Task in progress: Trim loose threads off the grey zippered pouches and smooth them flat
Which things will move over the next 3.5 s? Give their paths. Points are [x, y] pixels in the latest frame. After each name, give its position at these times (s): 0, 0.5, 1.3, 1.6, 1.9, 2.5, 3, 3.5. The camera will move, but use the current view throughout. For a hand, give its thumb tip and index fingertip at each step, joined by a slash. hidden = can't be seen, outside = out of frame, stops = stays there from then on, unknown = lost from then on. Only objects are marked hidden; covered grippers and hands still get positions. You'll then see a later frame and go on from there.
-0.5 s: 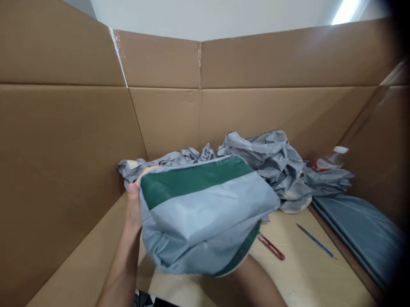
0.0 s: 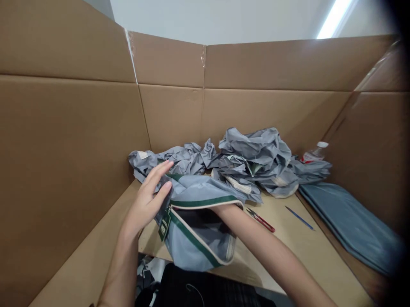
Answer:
grey zippered pouch with green stripe: [199, 217] [211, 234] [210, 233] [206, 218] [207, 219] [204, 217] stops
left hand: [171, 182]/[173, 164] [183, 211]/[184, 205] [185, 218]/[185, 218] [184, 226]/[187, 214] [182, 240]/[187, 223] [184, 241]/[189, 226] [172, 234]/[168, 214] [185, 247]/[188, 236]

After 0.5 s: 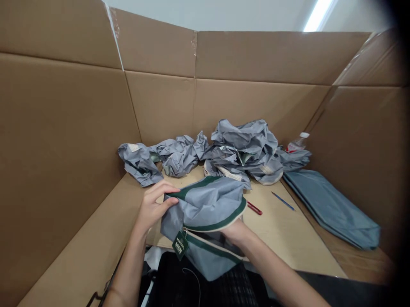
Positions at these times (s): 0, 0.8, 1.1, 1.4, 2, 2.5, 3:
grey zippered pouch with green stripe: [205, 220] [204, 218] [200, 205] [201, 206] [198, 205] stops
left hand: [178, 198]/[179, 193] [180, 205]/[180, 204] [179, 212]/[182, 201] [178, 225]/[182, 210] [180, 227]/[185, 213] [168, 222]/[163, 203] [181, 232]/[183, 222]

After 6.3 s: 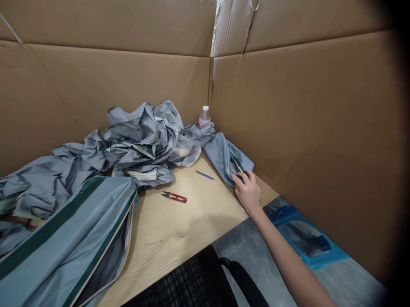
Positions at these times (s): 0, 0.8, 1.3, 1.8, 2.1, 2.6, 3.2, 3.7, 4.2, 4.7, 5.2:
grey zippered pouch with green stripe: [74, 243] [74, 243] [72, 248] [71, 252] [51, 263] [23, 279] [15, 283] [14, 279] [38, 273] [65, 263] [63, 263]
flat blue-grey pouch: [227, 159] [224, 168] stops
right hand: [239, 181]/[230, 175] outside outside outside outside outside outside outside outside outside [103, 282]/[106, 290]

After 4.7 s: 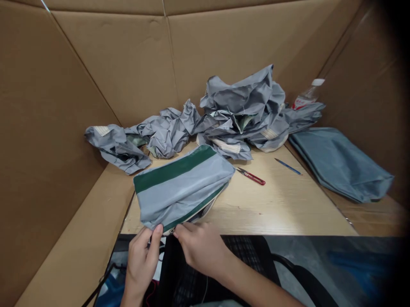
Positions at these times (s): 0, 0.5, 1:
left hand: [158, 227]/[153, 248] [152, 225]/[146, 244] [141, 225]/[132, 218]
right hand: [182, 235]/[181, 237] [204, 212]/[204, 218] [218, 203]/[219, 203]

